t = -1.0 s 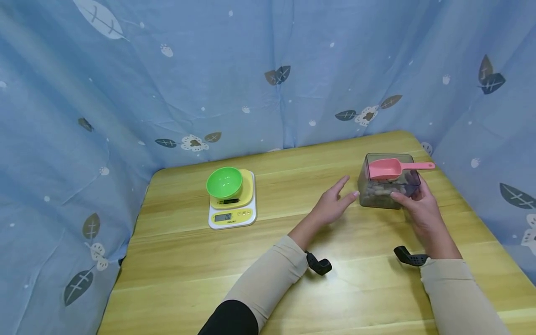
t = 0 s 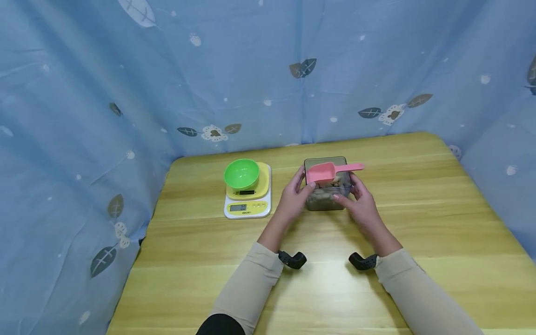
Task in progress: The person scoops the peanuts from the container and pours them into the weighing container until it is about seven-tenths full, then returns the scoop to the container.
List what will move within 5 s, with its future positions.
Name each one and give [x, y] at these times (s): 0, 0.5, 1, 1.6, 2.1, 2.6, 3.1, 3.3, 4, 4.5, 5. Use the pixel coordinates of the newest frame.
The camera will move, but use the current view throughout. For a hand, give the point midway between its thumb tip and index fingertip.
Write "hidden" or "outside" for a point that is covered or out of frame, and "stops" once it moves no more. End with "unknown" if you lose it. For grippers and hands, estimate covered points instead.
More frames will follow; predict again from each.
pink plastic scoop: [329, 171] [323, 170] [323, 171] [321, 172] [335, 167] [329, 174] [326, 175] [329, 175] [327, 173] [328, 172] [317, 160]
right hand: [340, 182] [335, 181] [343, 163] [331, 171] [341, 167] [336, 174] [330, 177] [333, 175] [331, 173] [335, 170] [323, 159]

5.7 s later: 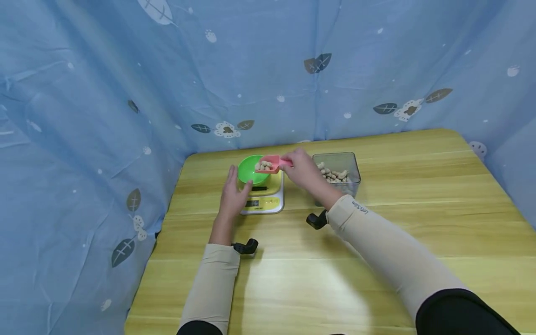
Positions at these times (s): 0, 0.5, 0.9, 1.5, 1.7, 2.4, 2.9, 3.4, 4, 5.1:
pink plastic scoop: [274, 164] [268, 167] [269, 166] [305, 153] [327, 150] [345, 165] [342, 167] [343, 169] [338, 171] [337, 164]
left hand: [241, 172] [242, 175] [242, 175] [255, 163] [275, 162] [316, 170] stops
right hand: [278, 163] [273, 167] [275, 165] [312, 153] [334, 152] [350, 163] [348, 166] [348, 168] [343, 171] [342, 161]

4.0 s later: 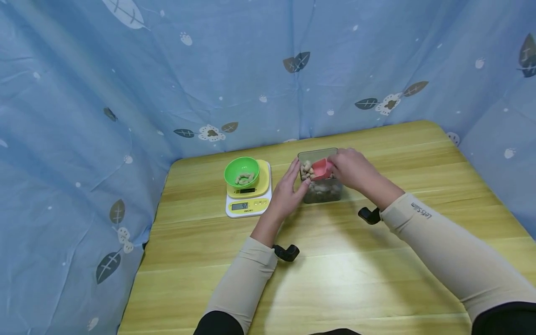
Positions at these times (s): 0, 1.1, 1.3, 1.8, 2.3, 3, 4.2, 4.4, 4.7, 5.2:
pink plastic scoop: [322, 168] [321, 162] [320, 163] [318, 163] [327, 163] [326, 156] [255, 163] stops
right hand: [328, 169] [327, 159] [325, 161] [324, 160] [334, 159] [334, 152] [259, 161] [260, 163] [260, 164] [262, 167]

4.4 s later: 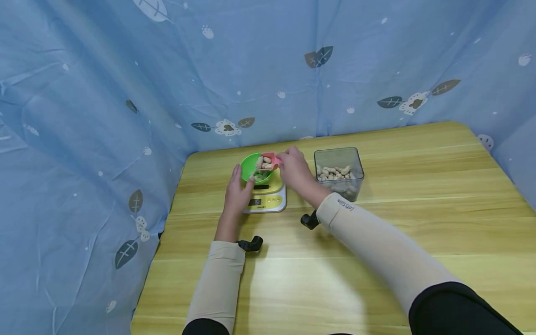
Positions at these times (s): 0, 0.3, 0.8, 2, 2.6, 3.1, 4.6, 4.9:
pink plastic scoop: [271, 161] [268, 161] [272, 160] [343, 151] [346, 168] [348, 174] [342, 164] [345, 164]
right hand: [276, 160] [276, 161] [278, 165] [349, 152] [352, 163] [356, 169] [349, 159] [353, 160]

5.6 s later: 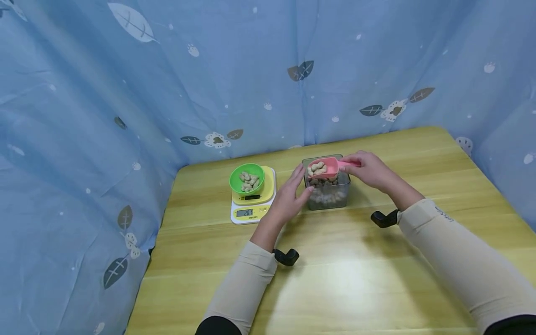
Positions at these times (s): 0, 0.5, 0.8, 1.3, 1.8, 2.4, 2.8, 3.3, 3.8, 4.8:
pink plastic scoop: [330, 167] [320, 155] [296, 154] [259, 165] [256, 172] [255, 175] [265, 168] [292, 158] [332, 159] [329, 173]
left hand: [307, 176] [291, 172] [258, 172] [232, 178] unknown
right hand: [338, 164] [327, 154] [302, 153] [265, 165] [260, 170] [263, 172] [270, 167] [296, 157] [335, 157] [332, 173]

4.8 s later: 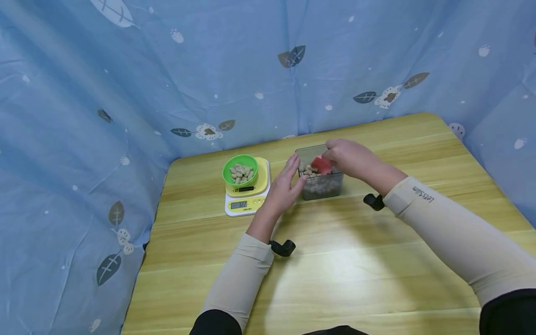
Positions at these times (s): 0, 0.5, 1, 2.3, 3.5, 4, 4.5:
pink plastic scoop: [322, 164] [325, 164] [319, 163] [326, 155] [255, 158] [254, 161] [253, 166]
left hand: [301, 166] [301, 166] [301, 166] [297, 164] [225, 173] unknown
right hand: [326, 163] [327, 164] [321, 162] [334, 150] [259, 155] [259, 160] [259, 163]

